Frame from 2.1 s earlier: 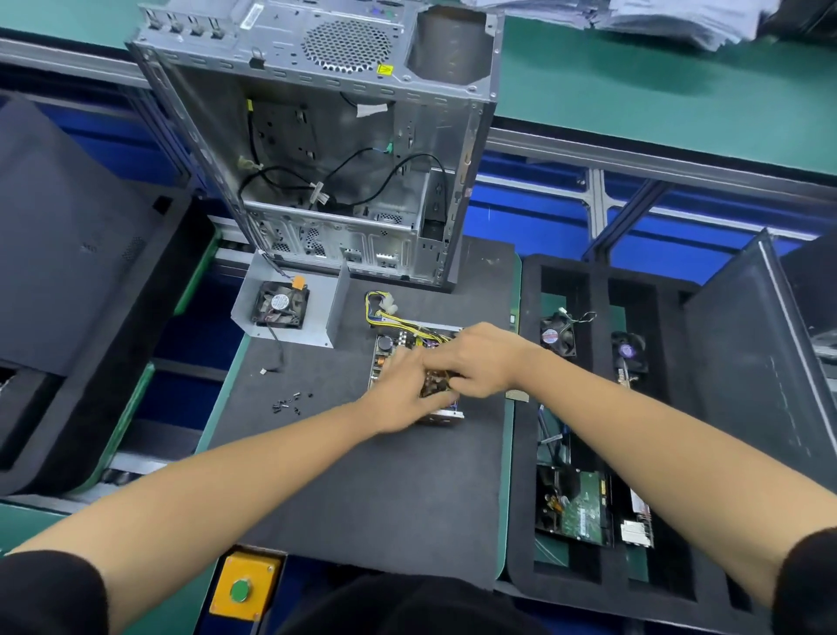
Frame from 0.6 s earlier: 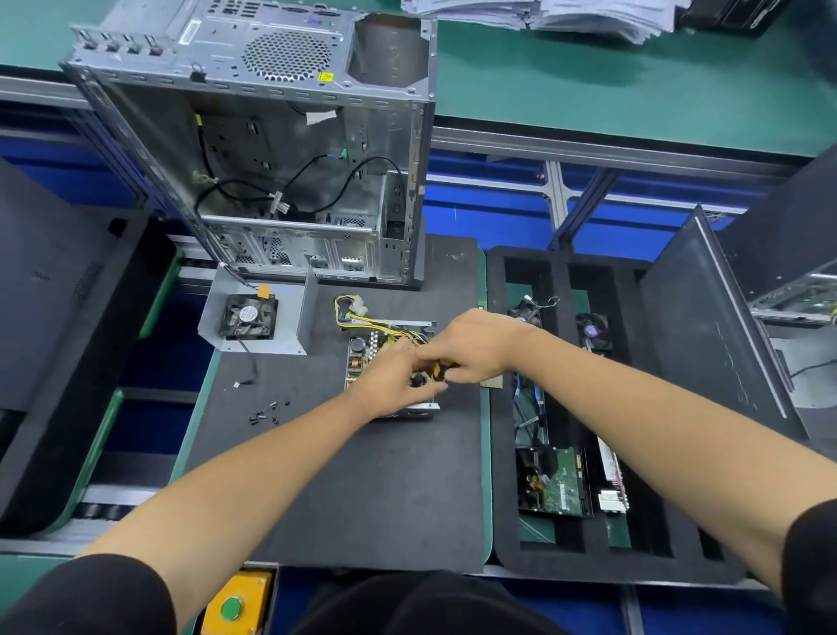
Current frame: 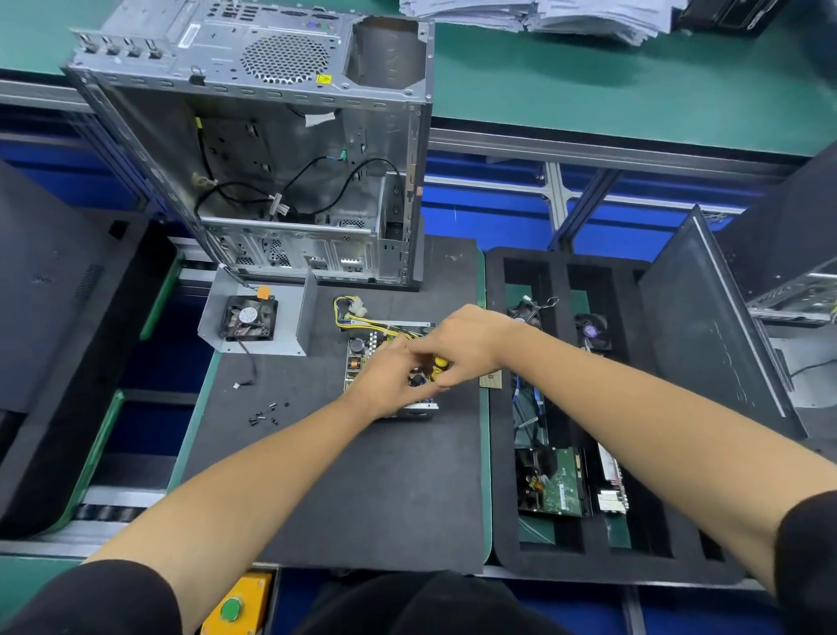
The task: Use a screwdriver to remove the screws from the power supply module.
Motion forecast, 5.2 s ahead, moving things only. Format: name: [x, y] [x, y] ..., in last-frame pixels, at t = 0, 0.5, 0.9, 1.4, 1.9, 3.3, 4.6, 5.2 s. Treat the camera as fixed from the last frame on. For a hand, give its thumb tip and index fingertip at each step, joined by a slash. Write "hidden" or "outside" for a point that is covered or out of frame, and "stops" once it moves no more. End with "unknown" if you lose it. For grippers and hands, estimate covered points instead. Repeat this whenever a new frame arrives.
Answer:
left hand: [444, 387]/[432, 382] [451, 386]/[439, 359] [448, 388]/[434, 376] [451, 391]/[442, 365] [443, 383]/[432, 370] [452, 390]/[445, 359] [447, 385]/[435, 375] [452, 391]/[445, 362]
right hand: [437, 375]/[427, 356] [439, 369]/[427, 356] [437, 375]/[434, 356] [438, 373]/[436, 360] [450, 368]/[429, 361] [437, 372]/[437, 361] [441, 365]/[448, 354] [435, 367]/[443, 360]

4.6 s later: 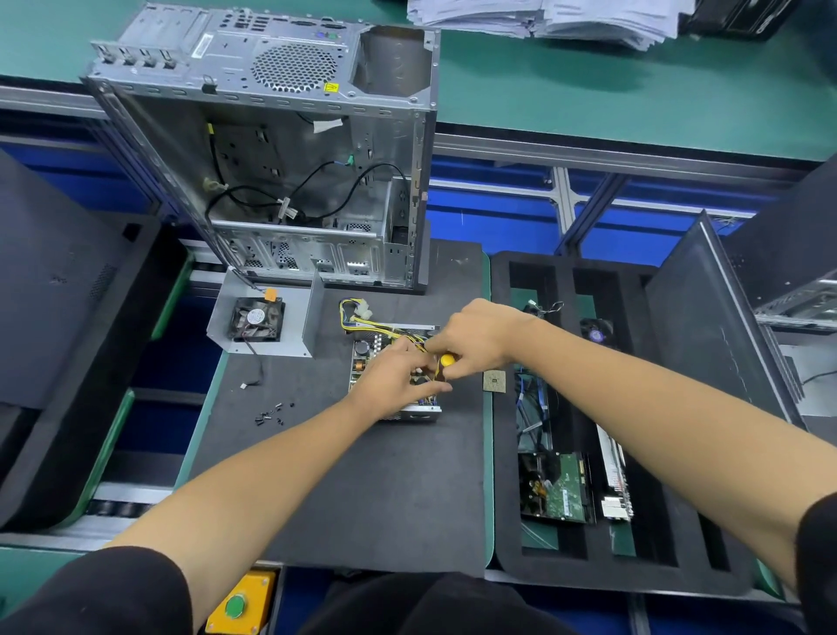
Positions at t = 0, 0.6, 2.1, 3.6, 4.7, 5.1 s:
yellow and black screwdriver: [446, 361] [443, 367] [442, 370] [406, 359] [387, 366] [387, 369]
left hand: [450, 388]/[439, 378] [455, 394]/[449, 365] [451, 393]/[442, 374] [304, 373]/[305, 370] [288, 406]/[284, 398] [292, 401]/[289, 400]
right hand: [444, 368]/[452, 357] [439, 370]/[447, 363] [436, 375]/[445, 359] [393, 361]/[396, 368] [406, 380]/[400, 380] [406, 382]/[401, 383]

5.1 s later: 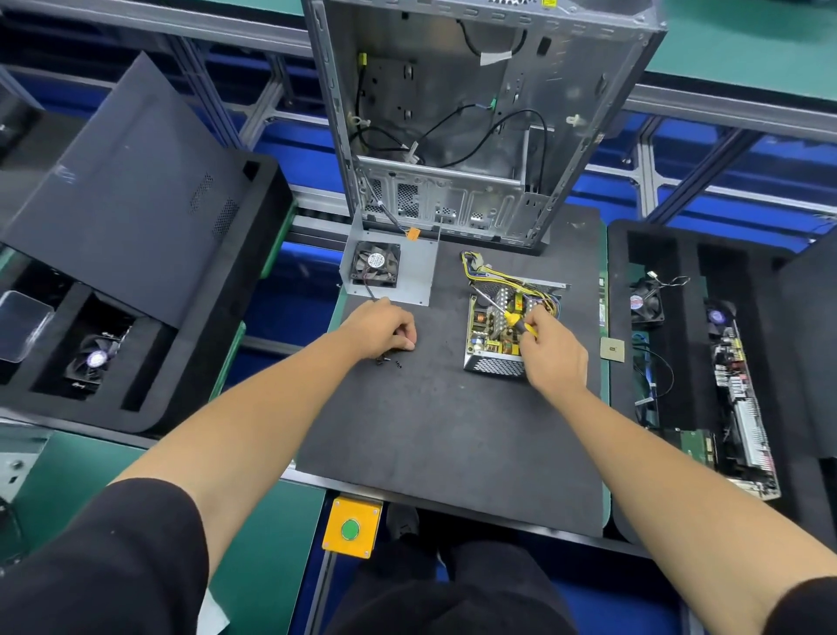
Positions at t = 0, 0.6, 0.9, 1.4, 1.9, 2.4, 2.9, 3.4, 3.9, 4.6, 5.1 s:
left hand: [411, 345]/[409, 344] [406, 325]/[408, 327] [416, 317]/[420, 329] [426, 332]/[431, 341] [406, 346]/[415, 338] [373, 367]/[376, 355] [389, 382]/[380, 361] [389, 382]/[387, 364] [382, 355]/[377, 352] [391, 371]/[389, 358] [394, 354]/[392, 353]

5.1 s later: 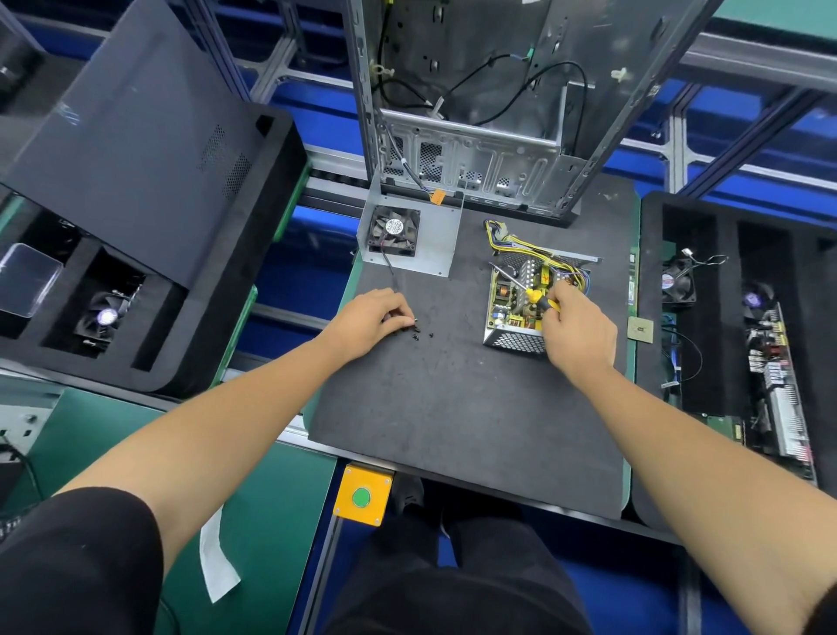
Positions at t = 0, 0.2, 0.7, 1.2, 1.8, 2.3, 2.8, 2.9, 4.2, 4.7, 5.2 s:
yellow and black screwdriver: [538, 297] [538, 297] [538, 297] [539, 297] [547, 294] [565, 280] [577, 266] [580, 265] [605, 202] [609, 202] [609, 210]
small screw: hidden hidden hidden hidden [484, 283] [500, 271] [518, 261] [524, 259] [536, 225] [537, 232] [545, 259]
left hand: [411, 323]/[409, 323] [410, 321]/[411, 321] [388, 345]/[388, 332] [401, 320]/[395, 320] [482, 290]/[473, 285] [497, 264]/[494, 258] [515, 263]/[507, 258] [519, 261]/[511, 255] [530, 228]/[532, 224] [531, 238]/[527, 232] [540, 269]/[537, 264]
right hand: [561, 312]/[556, 313] [561, 311]/[555, 312] [562, 312]/[556, 313] [562, 311]/[556, 312] [562, 309]/[563, 297] [589, 290]/[576, 282] [600, 278]/[597, 273] [603, 276]/[602, 272] [631, 200]/[627, 199] [632, 197]/[632, 194] [617, 203]/[618, 198]

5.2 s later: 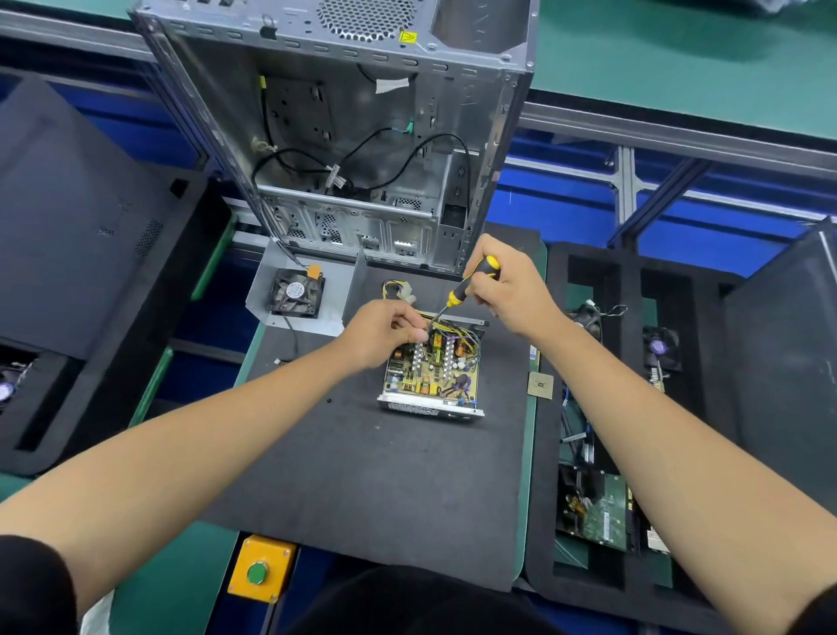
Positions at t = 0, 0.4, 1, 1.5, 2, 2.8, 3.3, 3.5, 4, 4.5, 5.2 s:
yellow and black screwdriver: [464, 289] [454, 301] [458, 324] [451, 355] [434, 344] [447, 364] [445, 393] [443, 393] [440, 394] [435, 406] [448, 359]
left hand: [424, 337]/[421, 332] [426, 360]/[425, 353] [433, 371]/[434, 361] [449, 391]/[439, 382] [436, 377]/[435, 375] [437, 401]/[429, 391] [435, 425]/[435, 418] [434, 424]/[435, 415] [430, 424]/[435, 419] [439, 427]/[431, 421] [442, 404]/[437, 396]
right hand: [473, 281]/[470, 278] [460, 295]/[458, 291] [459, 325]/[456, 318] [454, 352]/[450, 340] [469, 381]/[466, 355] [468, 401]/[459, 398] [464, 437]/[453, 439] [472, 441]/[459, 435] [465, 443]/[460, 430] [460, 440]/[456, 432] [431, 377]/[437, 362]

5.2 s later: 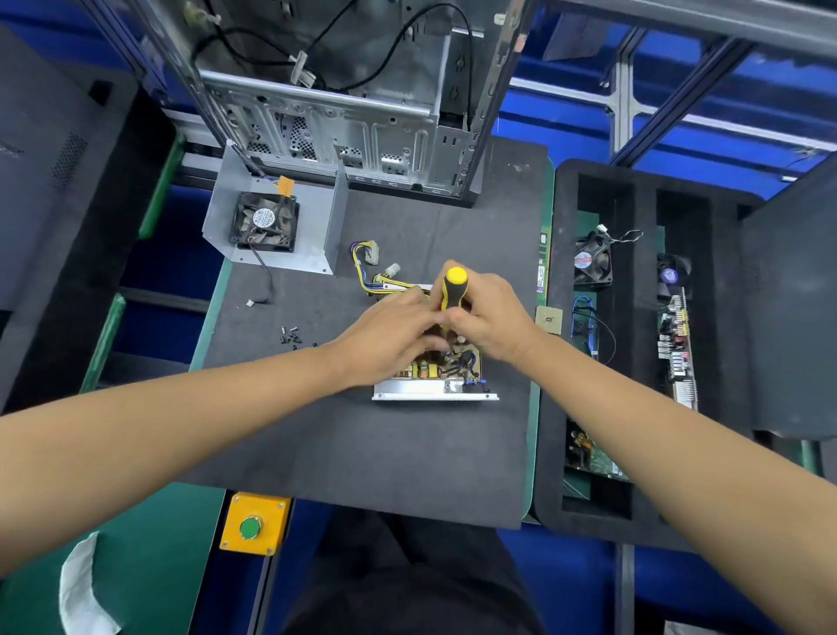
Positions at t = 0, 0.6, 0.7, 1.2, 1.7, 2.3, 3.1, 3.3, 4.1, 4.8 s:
yellow and black screwdriver: [454, 291] [481, 282] [474, 293] [444, 312] [446, 311] [460, 287] [496, 245] [495, 246] [500, 232] [493, 242]
left hand: [447, 343]/[440, 335] [429, 354]/[423, 334] [428, 364]/[426, 345] [415, 356]/[418, 351] [415, 356]/[416, 350] [441, 359]/[430, 341] [438, 312]/[433, 306] [441, 310]/[430, 305] [433, 305]/[435, 304] [430, 314]/[437, 314]
right hand: [436, 312]/[440, 295] [455, 295]/[460, 295] [450, 308]/[457, 303] [436, 328]/[444, 321] [436, 326]/[444, 320] [443, 301]/[447, 297] [481, 240]/[483, 239] [479, 240]/[482, 239] [481, 231]/[481, 231] [477, 247]/[472, 242]

